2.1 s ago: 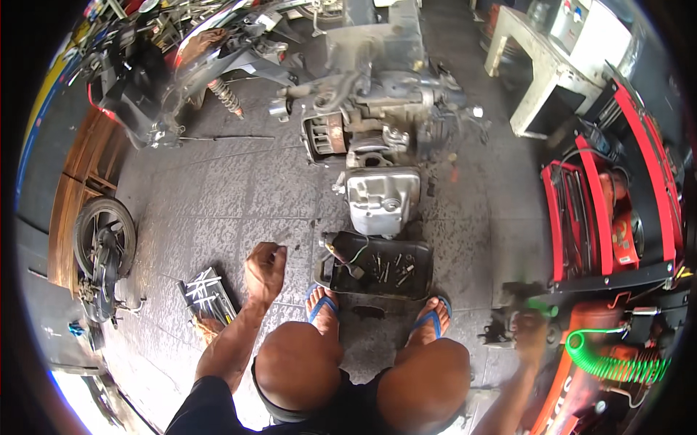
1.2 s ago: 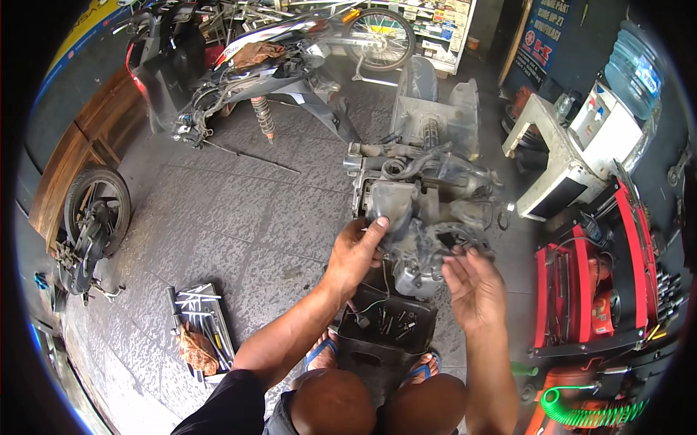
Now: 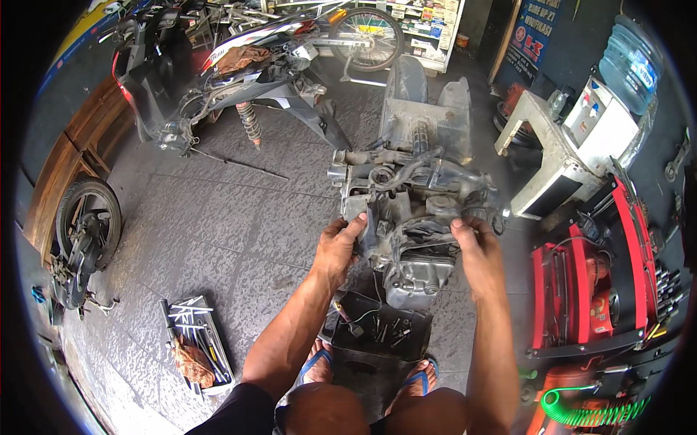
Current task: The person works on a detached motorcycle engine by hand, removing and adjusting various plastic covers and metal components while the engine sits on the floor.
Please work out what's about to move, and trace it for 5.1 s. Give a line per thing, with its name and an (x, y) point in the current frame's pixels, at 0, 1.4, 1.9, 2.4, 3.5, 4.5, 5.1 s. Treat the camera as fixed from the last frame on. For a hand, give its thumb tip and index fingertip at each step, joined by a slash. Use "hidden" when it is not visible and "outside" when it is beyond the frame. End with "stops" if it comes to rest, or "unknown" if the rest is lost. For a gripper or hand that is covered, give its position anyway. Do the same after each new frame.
left hand: (361, 217)/(351, 222) (368, 214)/(355, 220) (373, 212)/(355, 221) (375, 207)/(362, 216) stops
right hand: (456, 223)/(462, 221) (461, 223)/(461, 229) (468, 224)/(467, 227) (471, 223)/(469, 227) (406, 183)/(404, 172) (468, 226)/(475, 220) (456, 226)/(469, 218)

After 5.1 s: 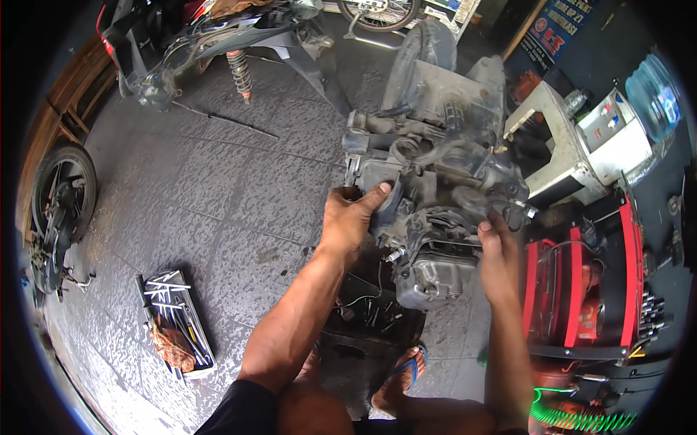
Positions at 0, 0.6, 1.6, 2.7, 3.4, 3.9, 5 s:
large dusty plastic engine shroud: (427, 204) (420, 209) (419, 222) (412, 213) (416, 207) (414, 208) (408, 193)
left hand: (388, 183)/(359, 189) (364, 183)/(363, 186) (445, 270)/(448, 204) (372, 222)/(371, 221) (384, 228)/(378, 227) (384, 229)/(376, 226) (302, 275)/(303, 274)
right hand: (483, 222)/(489, 210) (500, 222)/(473, 230) (453, 244)/(440, 257) (459, 292)/(467, 266) (499, 252)/(499, 235) (469, 212)/(468, 204) (469, 352)/(468, 355)

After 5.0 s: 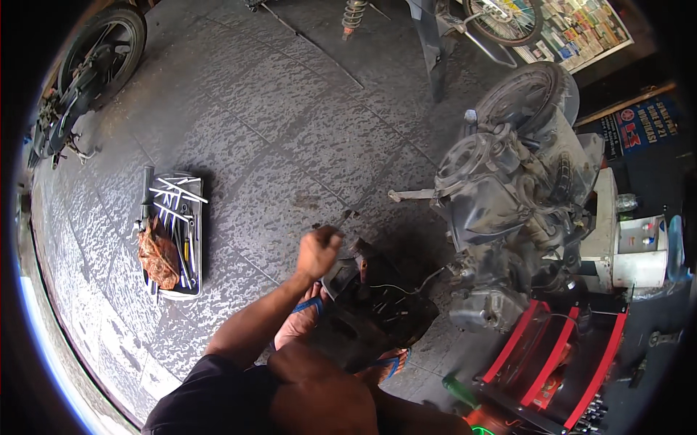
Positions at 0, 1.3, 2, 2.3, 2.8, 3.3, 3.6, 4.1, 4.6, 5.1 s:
curved dark plastic engine cover: hidden (364, 415) (434, 370) (412, 334) (387, 311) (367, 307) (370, 309) (377, 305) (384, 292) (339, 282)
left hand: (337, 236)/(337, 234) (373, 87)/(370, 87) (366, 274)/(365, 274) (381, 306)/(383, 293) (367, 314)/(369, 304) (326, 307)/(322, 302) (324, 303)/(322, 300) (330, 282)/(330, 285) (357, 273)/(357, 278) (310, 254)/(310, 258)
right hand: (449, 369)/(446, 371) (350, 418)/(340, 414) (443, 390)/(442, 389) (450, 351)/(452, 345) (422, 310)/(427, 299) (403, 331)/(397, 326) (420, 337)/(408, 328) (430, 324)/(419, 320) (417, 331)/(422, 314) (428, 322)/(430, 308)

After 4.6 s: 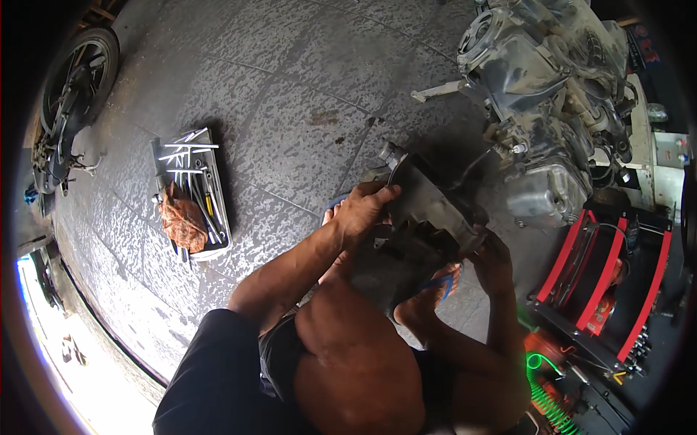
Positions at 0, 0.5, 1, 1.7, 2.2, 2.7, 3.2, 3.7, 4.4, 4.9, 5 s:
curved dark plastic engine cover: (430, 207) (378, 201) (313, 161) (366, 150) (392, 164) (442, 175) (454, 163) (474, 138) (479, 143) (486, 145) (483, 147)
thin sleeved engine wire: (463, 177) (463, 177) (435, 192) (405, 205) (422, 199) (451, 182) (457, 180) hidden hidden hidden hidden
left hand: (397, 187)/(398, 194) (340, 173)/(342, 179) (270, 159)/(283, 167) (315, 148)/(328, 162) (348, 153)/(352, 159) (400, 152)/(400, 165) (425, 148)/(419, 148) (470, 117)/(460, 133) (480, 133)/(470, 143) (480, 145)/(466, 140) (476, 146)/(462, 140)
right hand: (470, 249)/(473, 229) (482, 236)/(482, 221) (416, 194)/(412, 193) (402, 206)/(390, 211) (404, 200)/(397, 193) (471, 223)/(470, 216) (478, 204)/(459, 195) (473, 200)/(459, 187) (478, 193)/(469, 183) (540, 221)/(526, 198) (550, 217)/(535, 192)

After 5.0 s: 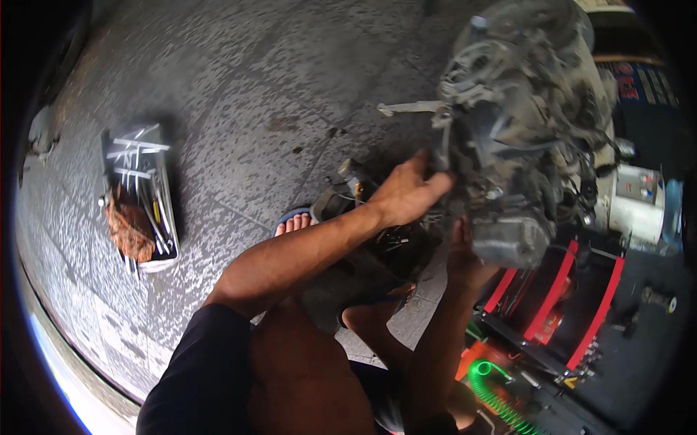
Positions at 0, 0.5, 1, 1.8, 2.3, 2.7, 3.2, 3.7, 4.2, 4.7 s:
large dusty plastic engine shroud: (506, 152) (506, 152) (506, 152) (506, 152) (506, 152) (506, 152) (506, 152) (506, 152) (520, 138) (519, 137)
curved dark plastic engine cover: (449, 174) (448, 163) (437, 165) (418, 156) (439, 159) (456, 155) (457, 155) (459, 152) (461, 142) (461, 141)
left hand: (447, 178)/(430, 166) (446, 175)/(439, 159) (443, 166)/(431, 156) (423, 144)/(418, 146) (447, 159)/(440, 159) (458, 156)/(447, 174) (471, 157)/(457, 177) (473, 166)/(460, 175) stops
right hand: (506, 245)/(493, 219) (501, 228)/(490, 208) (503, 202)/(493, 182) (489, 195)/(480, 178) (476, 229)/(478, 216) (438, 241)/(448, 228) (470, 231)/(453, 222) (441, 244)/(441, 238) (488, 190)/(493, 173) (492, 187)/(499, 172)

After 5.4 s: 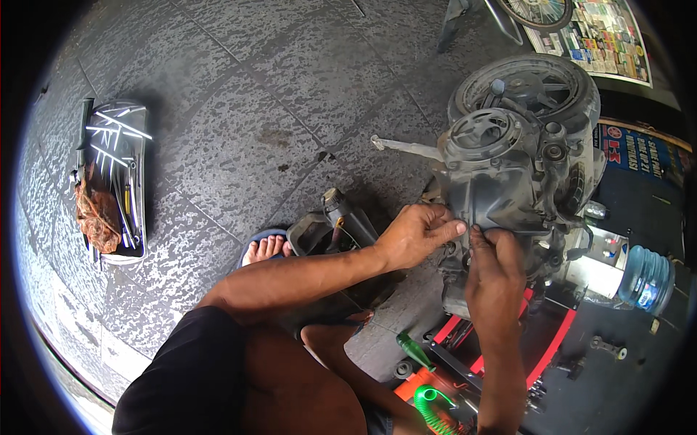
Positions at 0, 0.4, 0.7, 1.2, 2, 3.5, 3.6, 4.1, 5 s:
large dusty plastic engine shroud: (505, 207) (506, 205) (505, 205) (504, 204) (504, 212) (512, 249) stops
curved dark plastic engine cover: (452, 198) (449, 194) (450, 197) (447, 192) (452, 201) hidden hidden (468, 269) (468, 269)
small gray molded cover piece: hidden hidden hidden hidden hidden (341, 380) (341, 380) (353, 360) (435, 299)
left hand: (459, 227)/(447, 232) (458, 220)/(453, 231) (458, 221)/(452, 233) (457, 214)/(453, 231) (465, 225)/(452, 239) (289, 161)/(278, 163) (296, 172)/(283, 169) (357, 305)/(350, 297) (417, 284)/(413, 272)
right hand: (479, 256)/(477, 229) (479, 255)/(479, 226) (472, 261)/(476, 221) (475, 253)/(488, 220) (488, 222)/(525, 199) (339, 402)/(338, 400) (320, 376)/(315, 378) (345, 349)/(350, 348) (406, 304)/(441, 294)

